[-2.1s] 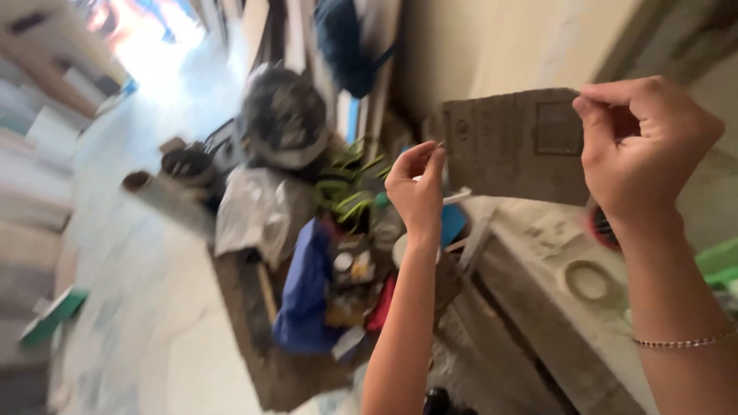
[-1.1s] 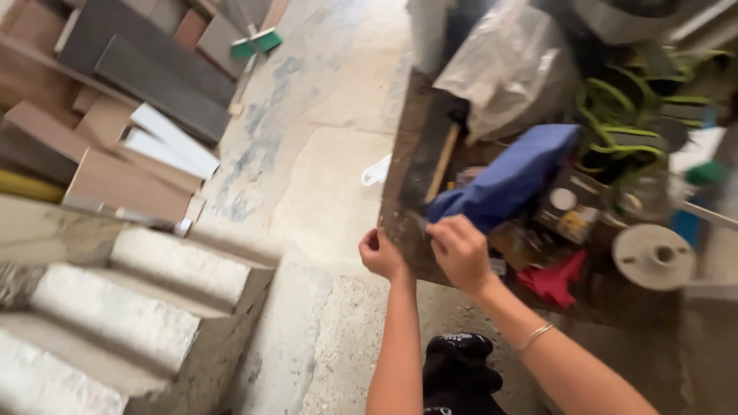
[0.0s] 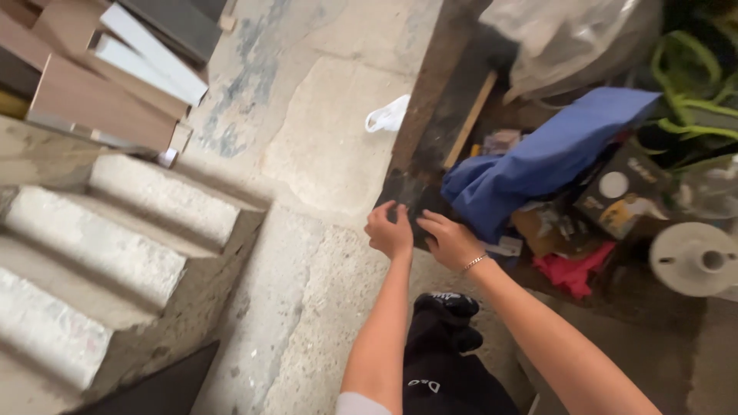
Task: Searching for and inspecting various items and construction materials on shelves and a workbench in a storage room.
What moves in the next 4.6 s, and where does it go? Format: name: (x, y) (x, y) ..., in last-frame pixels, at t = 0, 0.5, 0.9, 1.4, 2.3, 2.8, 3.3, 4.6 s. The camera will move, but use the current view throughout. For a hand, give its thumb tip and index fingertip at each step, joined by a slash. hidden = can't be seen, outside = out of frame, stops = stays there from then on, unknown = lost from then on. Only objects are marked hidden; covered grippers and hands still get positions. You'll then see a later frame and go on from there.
dark sandpaper sheet: (408, 198) (429, 203) stops
left hand: (406, 206)/(396, 203) (686, 101)/(611, 80) unknown
right hand: (432, 238)/(421, 220) outside unknown

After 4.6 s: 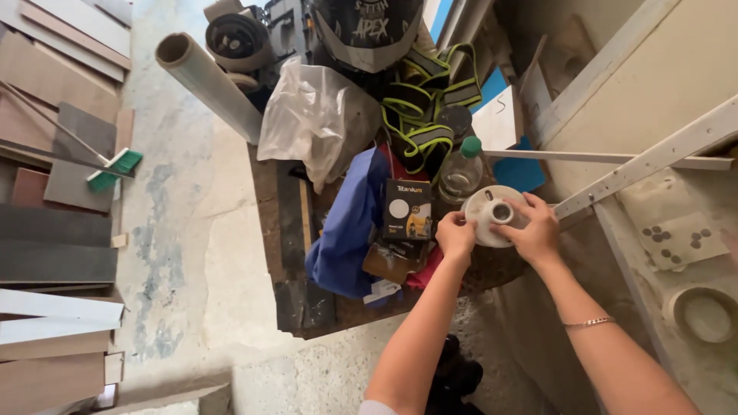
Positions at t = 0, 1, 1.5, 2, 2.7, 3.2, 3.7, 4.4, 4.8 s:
white round lamp socket: (497, 214) (491, 223) (490, 221) (492, 225) (529, 228) stops
left hand: (475, 220)/(467, 215) (468, 227)/(458, 221) (467, 226)/(461, 224) (467, 229)/(457, 224) (588, 193)/(571, 173) unknown
right hand: (492, 228)/(507, 199) (487, 239)/(506, 199) (488, 232)/(501, 206) (490, 241)/(505, 206) (594, 201)/(624, 171) unknown

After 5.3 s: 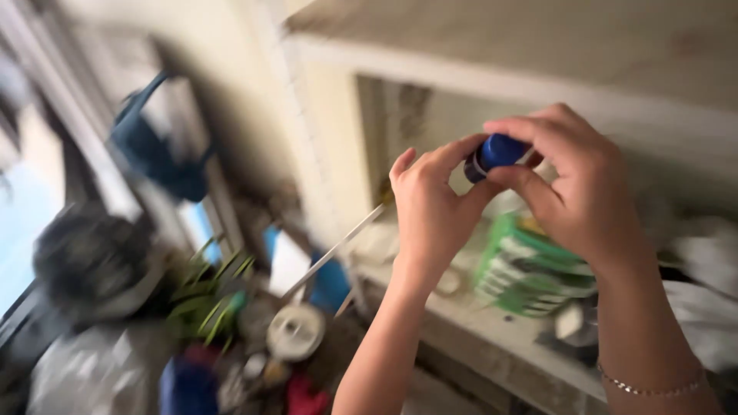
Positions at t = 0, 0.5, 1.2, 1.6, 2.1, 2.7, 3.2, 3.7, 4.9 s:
small blue-capped jar: (494, 157) (297, 289) (275, 372) (331, 400) (329, 393) (321, 395) hidden hidden hidden
left hand: (499, 178)/(486, 139) (309, 302)/(290, 279) (292, 381)/(272, 357) outside/(328, 398) (346, 408)/(329, 391) (349, 390)/(349, 370) (357, 267)/(356, 236) (510, 181)/(526, 127) outside
right hand: (489, 173)/(491, 127) (296, 305)/(293, 276) (280, 379)/(272, 359) (330, 406)/(322, 389) (332, 396)/(325, 381) (335, 363)/(337, 342) (351, 265)/(351, 241) (517, 194)/(530, 144) outside

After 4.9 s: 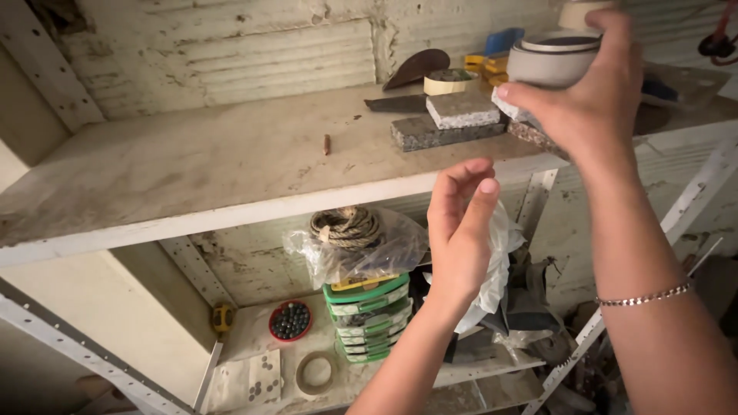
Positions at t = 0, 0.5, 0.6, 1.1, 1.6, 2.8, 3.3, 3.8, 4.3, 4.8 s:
roll of grey edge banding: (553, 61) (525, 62) (452, 151) (172, 385) outside outside outside outside outside hidden
left hand: (490, 186)/(485, 166) (438, 212)/(442, 192) (368, 234)/(397, 198) outside/(131, 375) outside outside outside outside outside (414, 309)/(404, 262)
right hand: (508, 91)/(594, 14) (498, 112)/(567, 38) (427, 207)/(490, 116) outside/(164, 313) outside outside outside outside outside (421, 303)/(419, 270)

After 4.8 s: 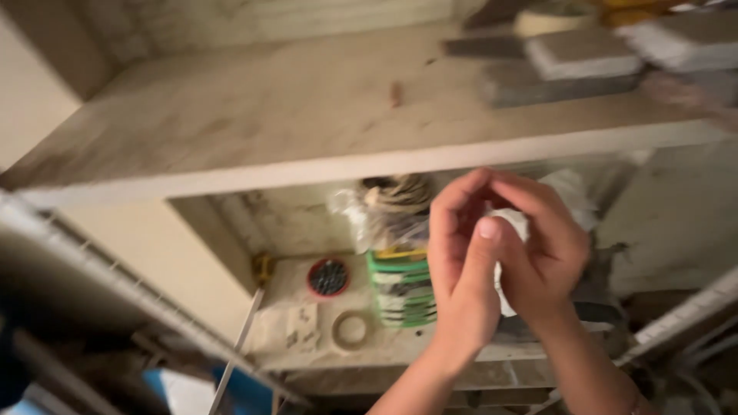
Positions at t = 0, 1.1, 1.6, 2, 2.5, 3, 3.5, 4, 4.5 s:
speckled beige granite tile: (686, 41) (686, 41) (686, 41) (689, 38) (626, 80) (523, 187) (552, 200) (540, 200) (538, 194)
left hand: (488, 225)/(480, 178) (603, 147)/(645, 148) (595, 140)/(645, 141) (595, 137)/(646, 135) (551, 134)/(632, 131) (456, 170)/(537, 145) (486, 170)/(573, 166) (472, 169)/(563, 170) (470, 163)/(564, 165)
right hand: (495, 223)/(497, 188) (682, 85)/outside (644, 91)/outside (662, 81)/(735, 15) (676, 87)/(677, 79) (544, 215)/(569, 161) (591, 86)/outside (560, 110)/outside (577, 97)/outside

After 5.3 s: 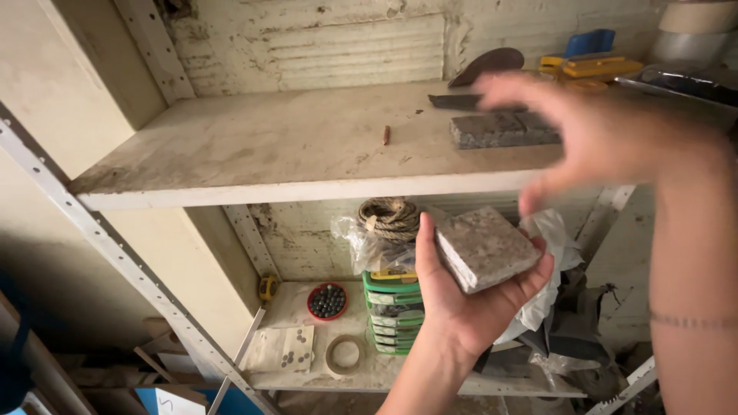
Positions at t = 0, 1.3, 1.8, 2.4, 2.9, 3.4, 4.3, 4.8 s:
speckled beige granite tile: (459, 272) (390, 332) outside hidden hidden hidden hidden hidden
whitish granite tile: (487, 244) (371, 353) outside outside hidden hidden hidden hidden
long dark grey stone block: (507, 130) (345, 309) outside hidden hidden outside outside outside
left hand: (418, 218)/(504, 210) (314, 271)/(388, 246) outside outside unknown
right hand: (528, 214)/(483, 101) (394, 324)/(349, 272) outside outside outside outside outside outside

